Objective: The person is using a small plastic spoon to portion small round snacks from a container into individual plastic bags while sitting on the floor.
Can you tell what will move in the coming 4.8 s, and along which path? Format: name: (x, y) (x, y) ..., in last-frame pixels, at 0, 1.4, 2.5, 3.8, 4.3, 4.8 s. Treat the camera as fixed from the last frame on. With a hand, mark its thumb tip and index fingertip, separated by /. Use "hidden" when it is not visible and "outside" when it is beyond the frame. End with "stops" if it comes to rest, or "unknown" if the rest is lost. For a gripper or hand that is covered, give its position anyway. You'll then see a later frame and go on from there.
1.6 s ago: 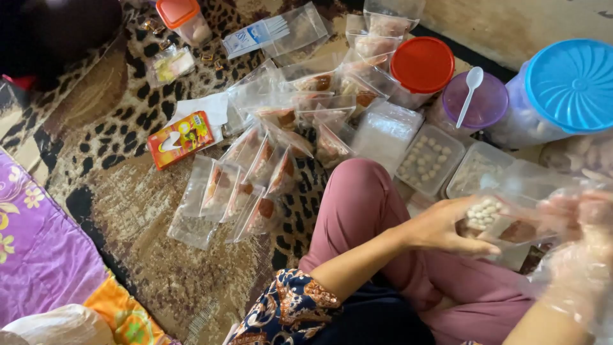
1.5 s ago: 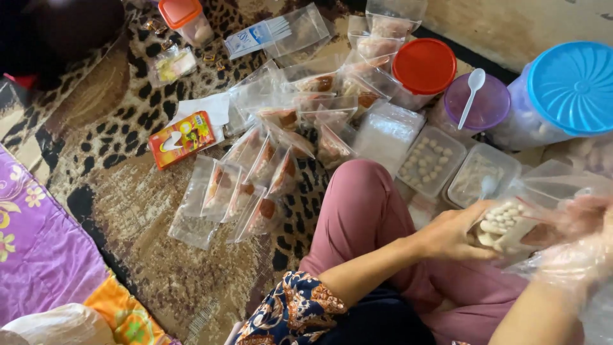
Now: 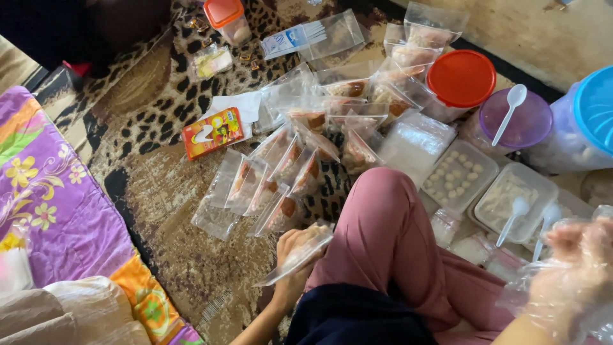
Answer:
filled clear snack bag: (300, 254) (292, 234) (294, 231) stops
left hand: (320, 254)/(308, 231) (307, 242)/(300, 239) (310, 238)/(297, 235) (435, 217)/(421, 203) (436, 214)/(433, 214) (436, 210)/(440, 211)
right hand: (595, 227)/(597, 216) (544, 253)/(548, 250) (543, 259)/(546, 256) (577, 304)/(581, 300) (557, 294)/(559, 289) (550, 286)/(551, 281)

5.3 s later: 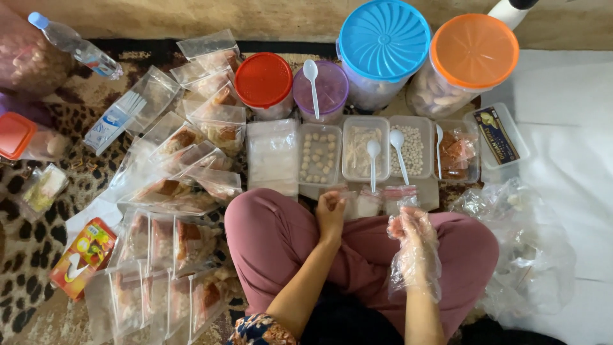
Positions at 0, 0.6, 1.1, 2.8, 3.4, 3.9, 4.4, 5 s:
small clear zip bag: (339, 201) (354, 171) (351, 169) (332, 203) (337, 215) (342, 214) (342, 219) (348, 175)
left hand: (342, 200)/(338, 195) (351, 176)/(344, 164) (356, 170)/(354, 158) (327, 206)/(338, 195) (352, 219)/(350, 219) (357, 221)/(356, 226) (359, 223)/(353, 224) (352, 181)/(349, 176)
right hand: (403, 216)/(404, 211) (360, 169)/(363, 172) (395, 165)/(372, 152) (392, 232)/(344, 192) (371, 214)/(342, 194) (408, 226)/(380, 188) (410, 244)/(404, 196) (401, 209)/(392, 209)

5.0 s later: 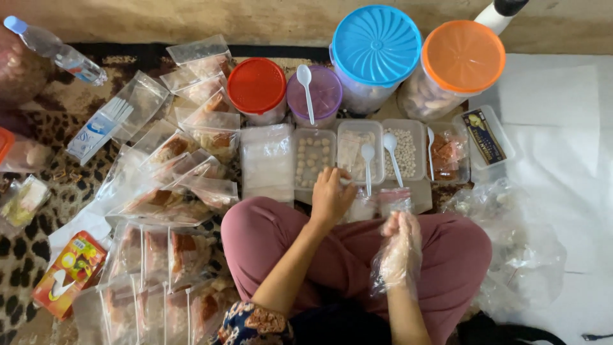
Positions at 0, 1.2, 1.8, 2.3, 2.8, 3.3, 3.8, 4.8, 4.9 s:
small clear zip bag: (347, 180) (354, 144) (357, 225) (360, 246) (360, 248) (361, 245) (357, 227) (359, 220) (355, 219)
left hand: (351, 187)/(348, 182) (354, 156)/(355, 155) (341, 217)/(348, 218) (350, 242)/(351, 236) (348, 245)/(351, 240) (346, 239)/(350, 239) (347, 233)/(343, 236) (347, 227)/(352, 218) (349, 220)/(353, 215)
right hand: (402, 214)/(393, 214) (389, 200)/(382, 198) (356, 217)/(355, 220) (351, 236)/(351, 235) (354, 241)/(355, 240) (353, 236)/(354, 233) (359, 230)/(364, 225) (360, 229)/(364, 227) (359, 226)/(360, 222)

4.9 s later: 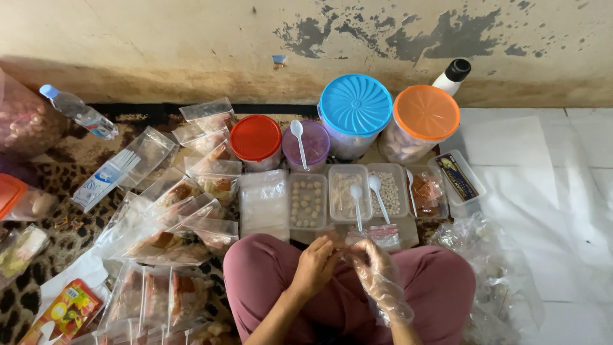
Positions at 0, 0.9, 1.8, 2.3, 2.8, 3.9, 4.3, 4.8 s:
small clear zip bag: (347, 249) (340, 216) (338, 225) (341, 222) (342, 222) stops
left hand: (341, 250)/(345, 245) (332, 223)/(337, 224) (331, 219)/(331, 223) (348, 237)/(341, 206) (347, 233)/(338, 208) (337, 229)/(335, 223) (349, 242)/(345, 211) (348, 241)/(348, 217)
right hand: (350, 256)/(352, 252) (347, 209)/(345, 210) (343, 219)/(349, 214) (346, 220)/(351, 212) (344, 219)/(349, 209) (346, 226)/(349, 222) (344, 221)/(348, 217) (341, 225)/(341, 221)

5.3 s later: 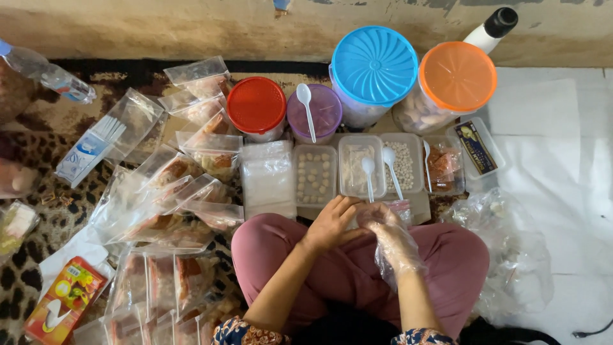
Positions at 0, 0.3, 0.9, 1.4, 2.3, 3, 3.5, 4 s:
small clear zip bag: (362, 217) (363, 218) (364, 216) (365, 215) (326, 187) (326, 185) (330, 187) (332, 185)
clear rectangular container lid: (362, 166) (362, 166) (362, 166) (362, 166) (363, 164) (385, 168) (475, 96) (467, 80)
left hand: (370, 230)/(365, 209) (372, 237)/(366, 209) (370, 231)/(364, 211) (369, 230)/(366, 205) (336, 187)/(321, 175) (337, 186)/(322, 174) (342, 189)/(324, 174) (346, 189)/(327, 173)
right hand: (361, 222)/(357, 216) (362, 224)/(373, 220) (359, 217)/(366, 213) (364, 214)/(369, 209) (351, 204)/(352, 201) (377, 205)/(375, 205) (447, 140)/(449, 139) (447, 116)/(451, 108)

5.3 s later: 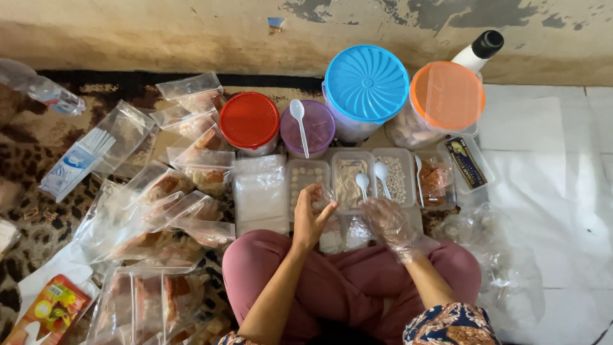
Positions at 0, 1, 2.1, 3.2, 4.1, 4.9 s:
small white plastic spoon: (363, 186) (362, 184) (367, 201) (363, 198) (338, 206) (367, 195)
left hand: (336, 204)/(317, 187) (338, 206)/(320, 188) (339, 205)/(321, 189) (343, 212)/(329, 192) (341, 215)/(329, 191) (330, 199)/(313, 185)
right hand: (360, 213)/(359, 204) (367, 199)/(364, 193) (394, 199)/(385, 202) (412, 198)/(396, 202) (346, 215)/(344, 210) (397, 199)/(385, 201)

